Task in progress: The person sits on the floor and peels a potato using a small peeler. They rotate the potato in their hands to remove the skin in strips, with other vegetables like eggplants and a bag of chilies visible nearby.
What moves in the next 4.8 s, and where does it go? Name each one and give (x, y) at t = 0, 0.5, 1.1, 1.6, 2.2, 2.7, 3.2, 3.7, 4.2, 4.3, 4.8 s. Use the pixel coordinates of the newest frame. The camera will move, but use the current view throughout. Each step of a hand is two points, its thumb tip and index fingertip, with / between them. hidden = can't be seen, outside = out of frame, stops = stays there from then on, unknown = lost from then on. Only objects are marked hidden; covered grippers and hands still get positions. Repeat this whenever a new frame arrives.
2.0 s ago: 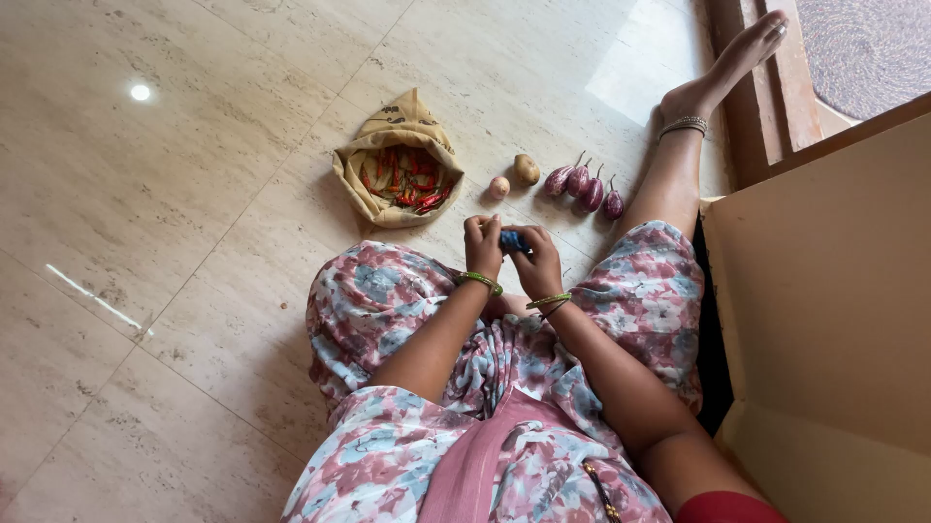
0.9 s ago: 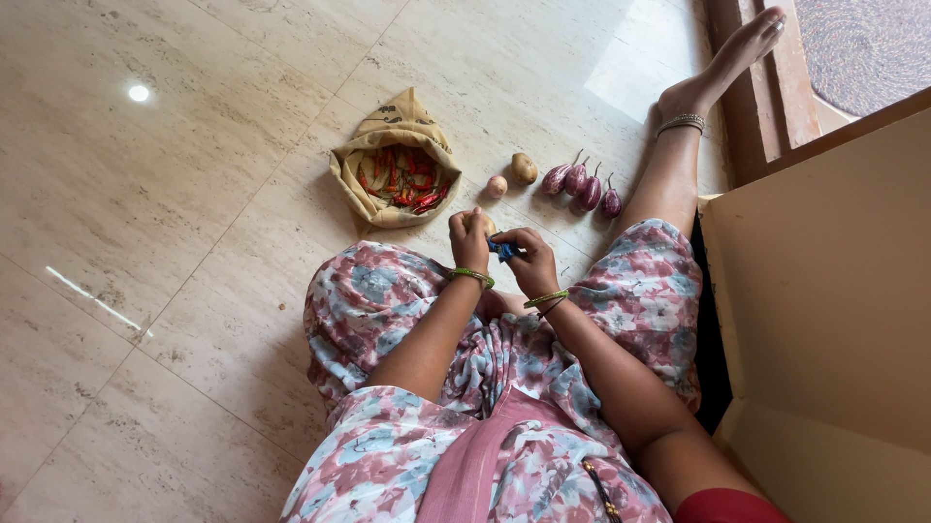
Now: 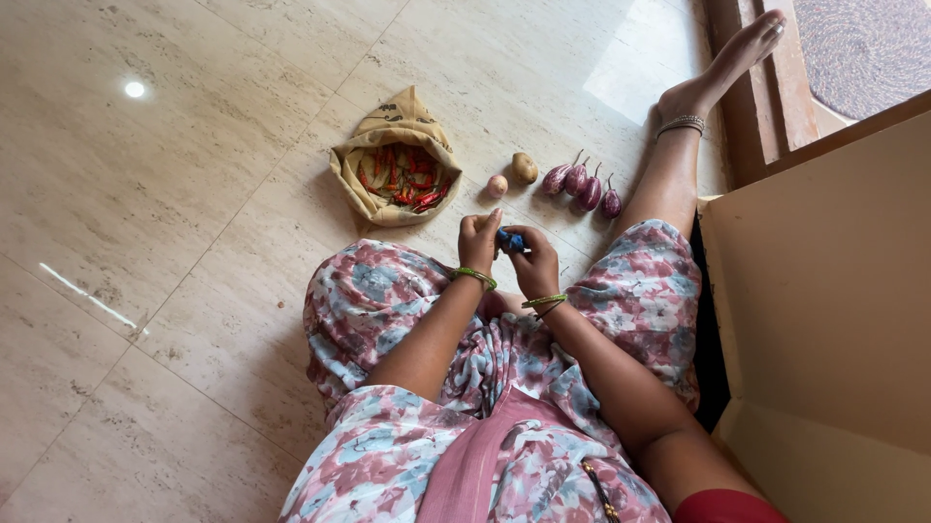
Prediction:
small blue peeler: (509, 241) (515, 238) (500, 249) (527, 230) (511, 237) (497, 254) (513, 242) (522, 238) (519, 238) (524, 238) (509, 244)
left hand: (498, 209)/(489, 220) (498, 212)/(499, 228) (485, 206)/(477, 215) (502, 212)/(504, 235) (498, 213)/(493, 217) (481, 209)/(472, 211) (476, 208)/(469, 210) (484, 216)/(486, 219) (484, 216)/(492, 223) (489, 216)/(496, 225) (488, 216)/(483, 217)
right hand: (509, 248)/(510, 233) (512, 244)/(512, 230) (505, 258)/(495, 238) (526, 237)/(524, 219) (512, 245)/(511, 226) (501, 263)/(492, 241) (505, 248)/(508, 236) (515, 243)/(518, 232) (518, 244)/(518, 230) (521, 243)/(522, 229) (503, 251)/(505, 239)

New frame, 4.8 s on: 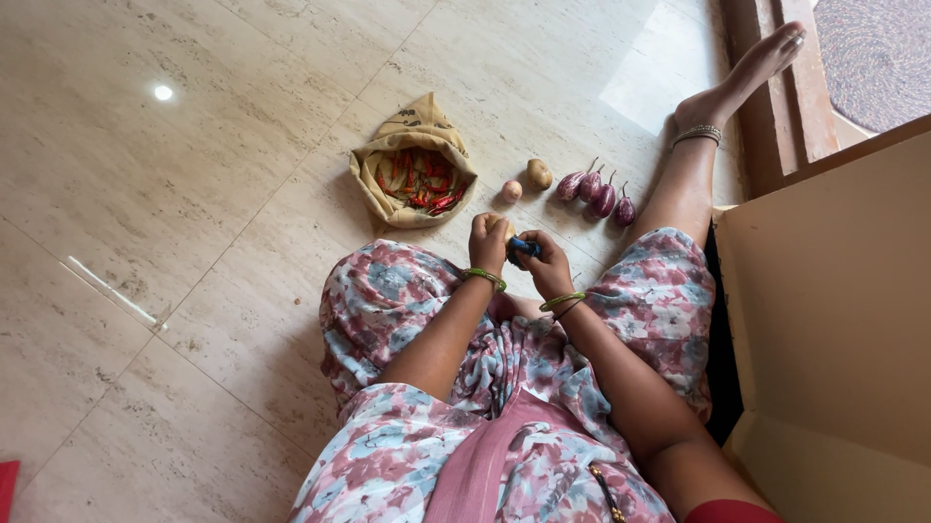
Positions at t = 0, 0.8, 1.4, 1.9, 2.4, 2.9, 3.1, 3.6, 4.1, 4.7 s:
left hand: (503, 218)/(498, 219) (515, 221)/(515, 229) (509, 217)/(508, 227) (507, 212)/(502, 219) (502, 211)/(496, 217) (519, 219)/(512, 224) (510, 215)/(506, 222) (510, 218)/(502, 219) (502, 213)/(492, 217) (495, 212)/(490, 221)

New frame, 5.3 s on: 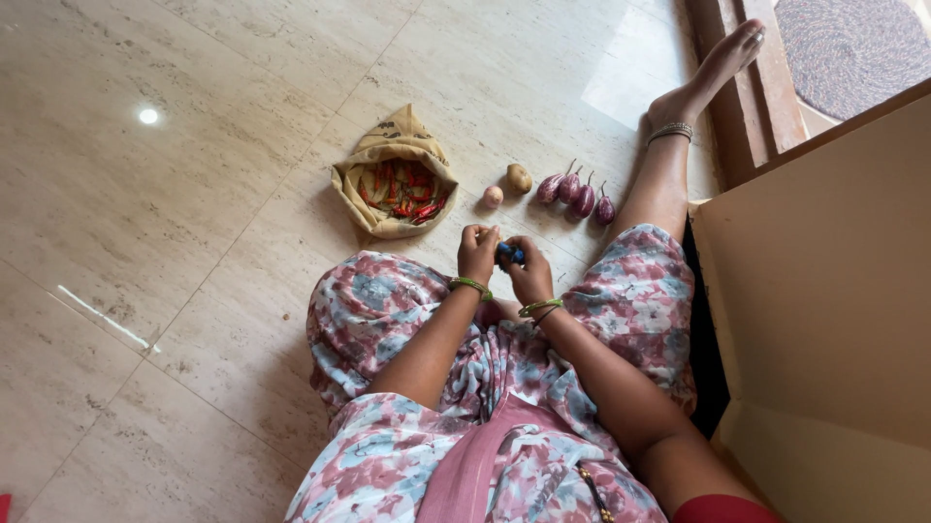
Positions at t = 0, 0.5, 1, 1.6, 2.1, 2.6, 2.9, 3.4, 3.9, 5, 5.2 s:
brown potato: (486, 237) (504, 251) (505, 252) (487, 239) (482, 241) (477, 243) (495, 254) (473, 237) (468, 236) (495, 251) (485, 239)
small blue peeler: (511, 254) (523, 243) (528, 246) (515, 243) (488, 251) (491, 256) (512, 243) (492, 251) (483, 256) (514, 239) (505, 246)
left hand: (496, 227)/(488, 234) (507, 235)/(502, 246) (507, 235)/(506, 248) (485, 223)/(485, 234) (474, 228)/(481, 239) (476, 220)/(477, 235) (495, 230)/(499, 245) (470, 220)/(472, 232) (460, 218)/(462, 227) (497, 230)/(492, 238) (491, 224)/(487, 229)
right hand: (507, 259)/(510, 246) (519, 247)/(521, 237) (518, 246)/(521, 234) (510, 250)/(512, 236) (495, 256)/(488, 241) (496, 261)/(491, 251) (515, 248)/(514, 235) (496, 256)/(491, 244) (485, 260)/(482, 247) (516, 248)/(515, 232) (506, 253)/(506, 237)

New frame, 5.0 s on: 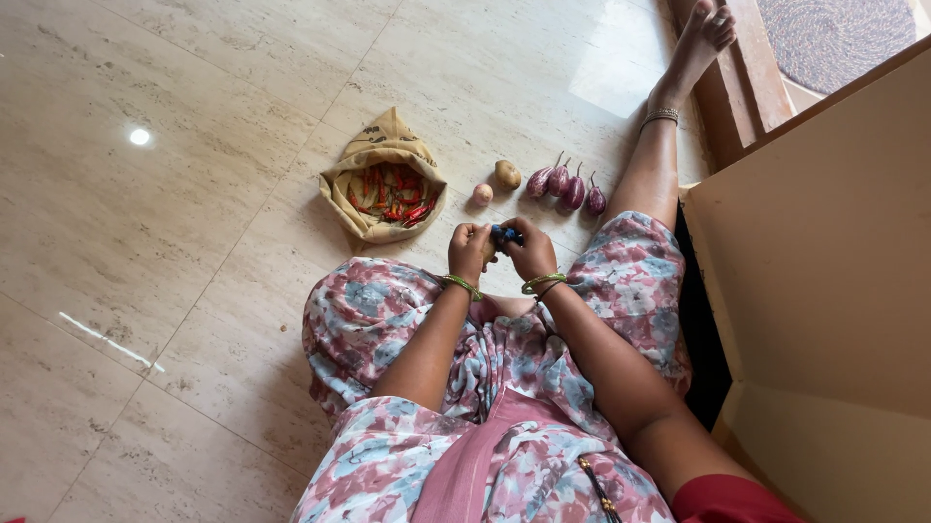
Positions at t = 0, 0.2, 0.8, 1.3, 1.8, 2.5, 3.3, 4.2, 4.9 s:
small blue peeler: (505, 234) (496, 241) (501, 234) (497, 238) (489, 247) (499, 240) (508, 233) stops
left hand: (487, 226)/(483, 234) (480, 220)/(477, 226) (483, 216)/(493, 241) (477, 215)/(487, 236) (458, 220)/(471, 218) (477, 217)/(478, 224) (492, 224)/(495, 225) (483, 220)/(493, 226) (484, 220)/(491, 228)
right hand: (508, 243)/(505, 227) (497, 248)/(497, 232) (502, 242)/(502, 224) (496, 244)/(496, 227) (494, 255)/(489, 236) (502, 246)/(499, 228) (508, 239)/(507, 225) stops

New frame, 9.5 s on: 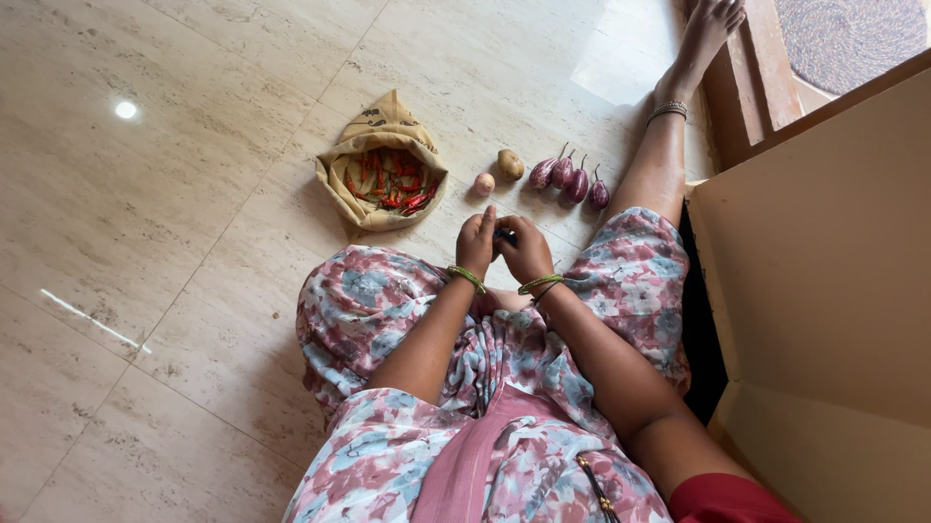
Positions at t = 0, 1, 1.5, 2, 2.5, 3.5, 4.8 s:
left hand: (491, 209)/(498, 229) (471, 201)/(478, 221) (490, 208)/(499, 228) (494, 210)/(505, 230) (481, 205)/(491, 220) (483, 207)/(486, 223) (474, 210)/(476, 220)
right hand: (498, 240)/(500, 226) (487, 253)/(485, 237) (498, 240)/(500, 225) stops

